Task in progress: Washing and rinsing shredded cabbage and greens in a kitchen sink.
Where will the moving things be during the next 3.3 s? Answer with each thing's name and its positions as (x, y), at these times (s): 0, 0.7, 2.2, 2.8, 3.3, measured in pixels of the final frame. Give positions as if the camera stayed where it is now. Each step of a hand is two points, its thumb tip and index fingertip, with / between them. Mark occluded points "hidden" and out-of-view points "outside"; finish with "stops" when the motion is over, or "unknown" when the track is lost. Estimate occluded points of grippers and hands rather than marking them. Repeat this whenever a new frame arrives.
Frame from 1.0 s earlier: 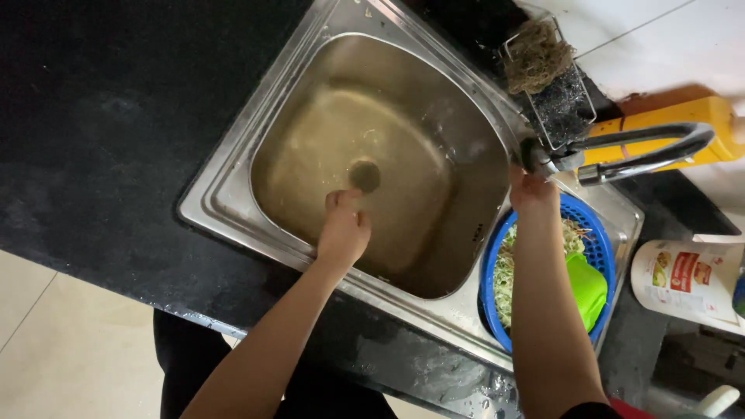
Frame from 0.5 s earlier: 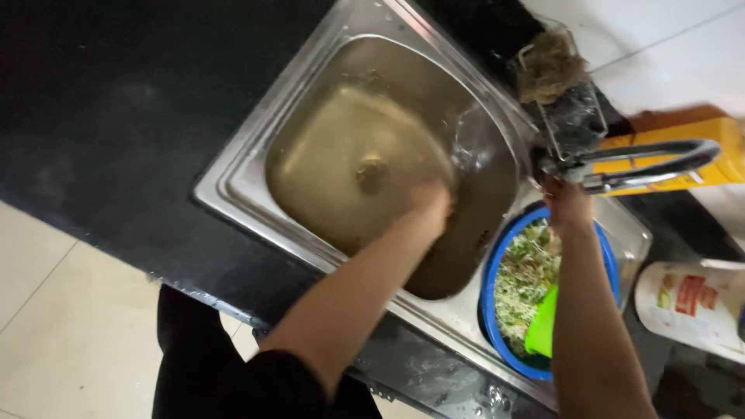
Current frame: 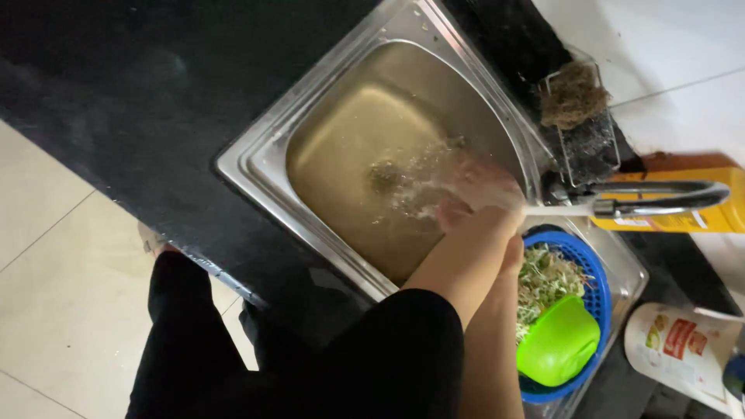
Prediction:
chrome faucet handle: (558, 198) (558, 198) (546, 222) (582, 225) (582, 225)
left hand: (497, 148)/(474, 133) (500, 191)/(469, 160) (462, 193)/(462, 210) (445, 207)/(442, 210) (415, 234)/(432, 209)
right hand: (516, 206)/(500, 200) (512, 205)/(497, 197) (565, 210)/(550, 213) (511, 226)/(503, 228) (417, 260)/(453, 225)

